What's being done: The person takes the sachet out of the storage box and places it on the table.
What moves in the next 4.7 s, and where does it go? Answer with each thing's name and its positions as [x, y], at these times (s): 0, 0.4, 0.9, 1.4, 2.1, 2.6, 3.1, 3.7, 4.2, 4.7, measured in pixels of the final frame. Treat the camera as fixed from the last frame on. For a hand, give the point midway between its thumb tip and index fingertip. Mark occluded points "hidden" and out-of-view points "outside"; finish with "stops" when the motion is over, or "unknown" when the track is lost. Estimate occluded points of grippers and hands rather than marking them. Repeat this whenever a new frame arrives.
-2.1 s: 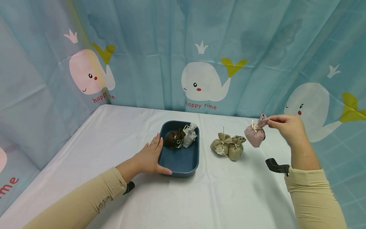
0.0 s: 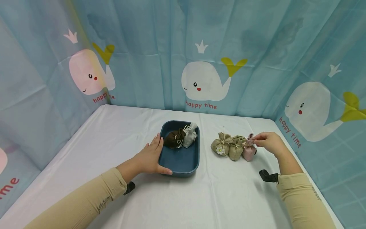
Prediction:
right hand: [252, 141] [252, 139] [253, 133] [246, 128] [222, 122] [204, 123] [193, 125] [190, 123] [190, 126] [188, 129]

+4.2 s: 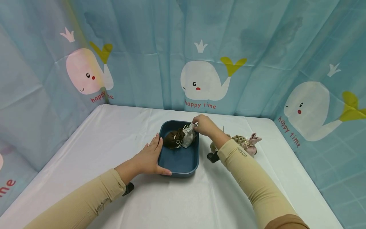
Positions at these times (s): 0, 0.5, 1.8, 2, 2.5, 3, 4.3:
white floral sachet: [189, 136] [189, 137] [190, 135] [190, 134] [194, 132] [201, 132] [219, 151]
right hand: [189, 126] [187, 129] [188, 125] [189, 124] [193, 122] [201, 121] [220, 141]

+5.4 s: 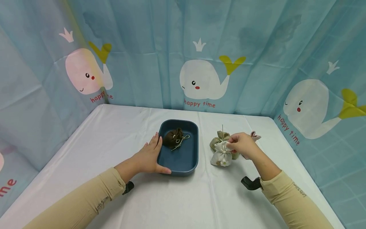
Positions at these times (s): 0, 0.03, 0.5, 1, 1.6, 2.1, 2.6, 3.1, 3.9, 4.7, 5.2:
right hand: [225, 147] [225, 147] [226, 145] [225, 139] [206, 127] [191, 122] [179, 124] [176, 128] [175, 132] [174, 131] [175, 128]

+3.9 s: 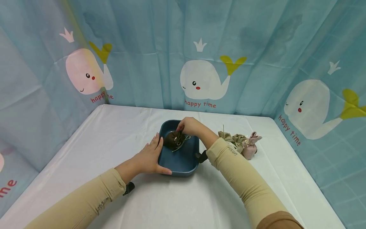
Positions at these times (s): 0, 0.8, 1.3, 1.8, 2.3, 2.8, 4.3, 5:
dark brown sachet: [174, 139] [174, 142] [175, 140] [179, 137] [184, 134] [192, 133] [230, 136] [242, 144]
right hand: [176, 132] [175, 131] [175, 129] [180, 125] [185, 122] [193, 121] [238, 125] [254, 134]

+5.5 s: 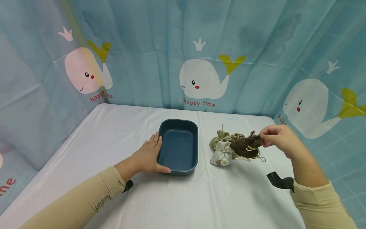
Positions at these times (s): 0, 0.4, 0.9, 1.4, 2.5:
dark brown sachet: [245, 147] [247, 151] [248, 155] [257, 163] [244, 161]
right hand: [258, 138] [259, 142] [261, 146] [263, 152] [251, 148]

